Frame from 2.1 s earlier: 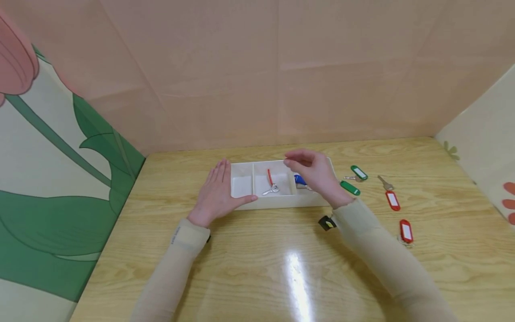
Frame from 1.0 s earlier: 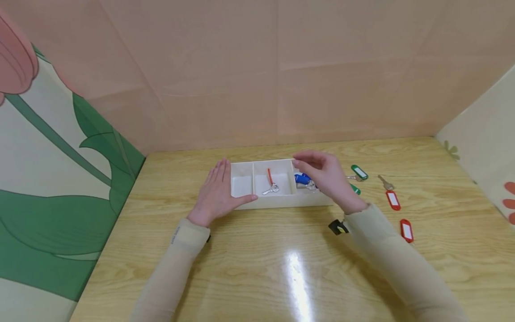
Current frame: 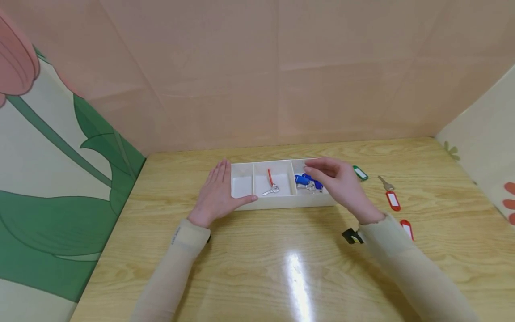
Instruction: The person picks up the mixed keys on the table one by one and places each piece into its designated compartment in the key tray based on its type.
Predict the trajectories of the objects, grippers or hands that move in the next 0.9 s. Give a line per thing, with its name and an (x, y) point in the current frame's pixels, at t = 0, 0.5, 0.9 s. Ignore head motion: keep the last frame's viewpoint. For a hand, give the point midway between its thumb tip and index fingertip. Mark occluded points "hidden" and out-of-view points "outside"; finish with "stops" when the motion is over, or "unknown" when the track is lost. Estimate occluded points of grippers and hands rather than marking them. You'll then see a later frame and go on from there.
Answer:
right hand: (315, 167) (323, 169) (332, 170)

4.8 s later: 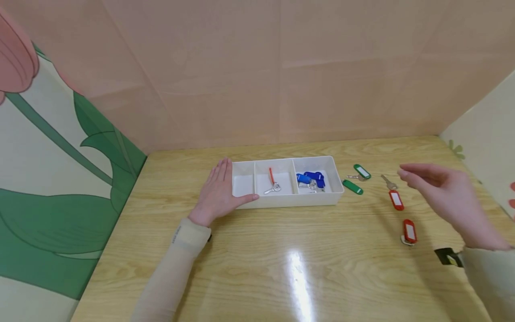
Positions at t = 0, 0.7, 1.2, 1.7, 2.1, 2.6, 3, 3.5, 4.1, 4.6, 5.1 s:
right hand: (413, 172) (413, 183) (415, 190) (414, 200) (415, 204) (417, 212) (416, 217) (411, 221) (409, 226) (410, 221) (410, 217)

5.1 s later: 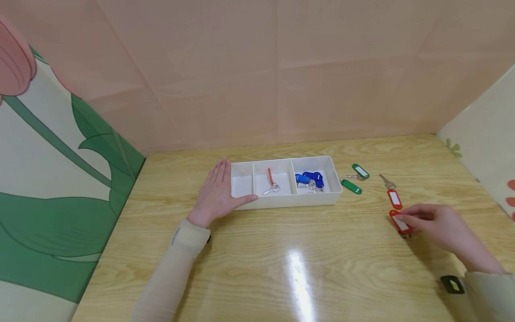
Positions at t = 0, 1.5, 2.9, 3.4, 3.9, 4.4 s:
key with red tag: (402, 224) (397, 214) (383, 204) (374, 202) (366, 200) (359, 196)
right hand: (408, 216) (408, 208) (397, 200) (388, 198) (378, 196) (373, 191)

